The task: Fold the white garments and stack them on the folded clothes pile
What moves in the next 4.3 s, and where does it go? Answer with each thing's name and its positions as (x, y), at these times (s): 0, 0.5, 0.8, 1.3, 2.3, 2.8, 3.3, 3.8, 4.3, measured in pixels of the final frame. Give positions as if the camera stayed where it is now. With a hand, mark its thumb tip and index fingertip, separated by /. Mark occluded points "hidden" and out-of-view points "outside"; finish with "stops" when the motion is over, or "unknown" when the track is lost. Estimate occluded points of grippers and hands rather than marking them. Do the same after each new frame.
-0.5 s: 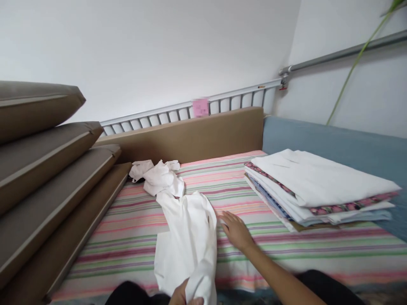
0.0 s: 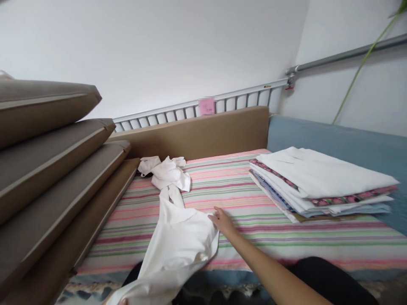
white long-sleeved blouse: (175, 250) (157, 249) (176, 210) (176, 216) (177, 221) (172, 175) (195, 200) (175, 117) (193, 200)
right hand: (211, 217)/(212, 209) (219, 206)/(218, 207) (244, 167)/(244, 166) (189, 225)/(186, 227) (216, 235)/(206, 230) (237, 123)/(231, 127) (229, 117)/(231, 129) (232, 30)/(240, 53) (245, 219)/(237, 216)

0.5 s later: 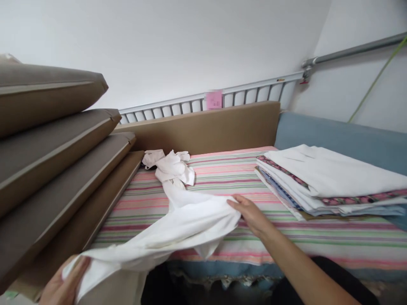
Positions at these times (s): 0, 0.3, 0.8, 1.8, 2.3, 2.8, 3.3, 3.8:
white long-sleeved blouse: (162, 237) (181, 202) (180, 208) (181, 213) (179, 167) (201, 193) (185, 107) (197, 194)
left hand: (99, 248)/(97, 251) (129, 183)/(127, 182) (194, 224)/(201, 201) (167, 189)/(166, 195) (118, 131)/(116, 146) unknown
right hand: (226, 200)/(225, 201) (257, 161)/(256, 161) (196, 216)/(193, 219) (220, 228)/(210, 223) (255, 114)/(247, 118) (244, 108)/(244, 121) (256, 7)/(261, 37) (250, 214)/(242, 211)

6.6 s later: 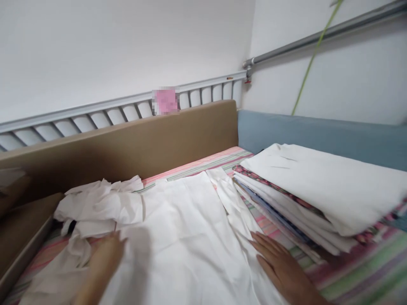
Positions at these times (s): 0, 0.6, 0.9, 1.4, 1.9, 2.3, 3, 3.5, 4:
white long-sleeved blouse: (181, 246) (181, 246) (175, 262) (183, 292) (183, 292) (181, 295) outside outside outside
left hand: (139, 241)/(138, 233) outside/(196, 277) outside/(207, 302) outside unknown
right hand: (258, 258)/(248, 241) (269, 236)/(260, 229) (260, 237)/(262, 239) (286, 289)/(268, 264) outside outside outside outside outside

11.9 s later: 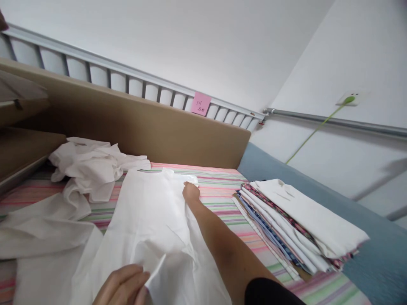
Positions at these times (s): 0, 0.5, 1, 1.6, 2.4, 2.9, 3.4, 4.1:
white long-sleeved blouse: (149, 237) (154, 275) outside outside hidden hidden (189, 263) (178, 297)
right hand: (187, 188)/(184, 185) (196, 213)/(193, 207) outside outside unknown

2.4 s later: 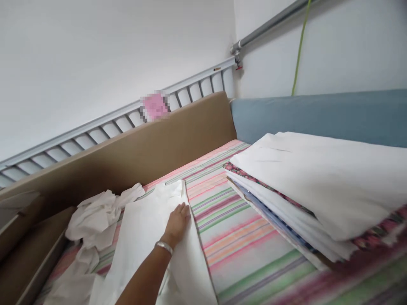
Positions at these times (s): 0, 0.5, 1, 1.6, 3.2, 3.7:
white long-sleeved blouse: hidden hidden (157, 295) outside outside (167, 285)
left hand: (189, 215)/(189, 206) (187, 190)/(184, 184) (148, 237)/(151, 230) (102, 293)/(105, 291) (23, 275)/(16, 278) unknown

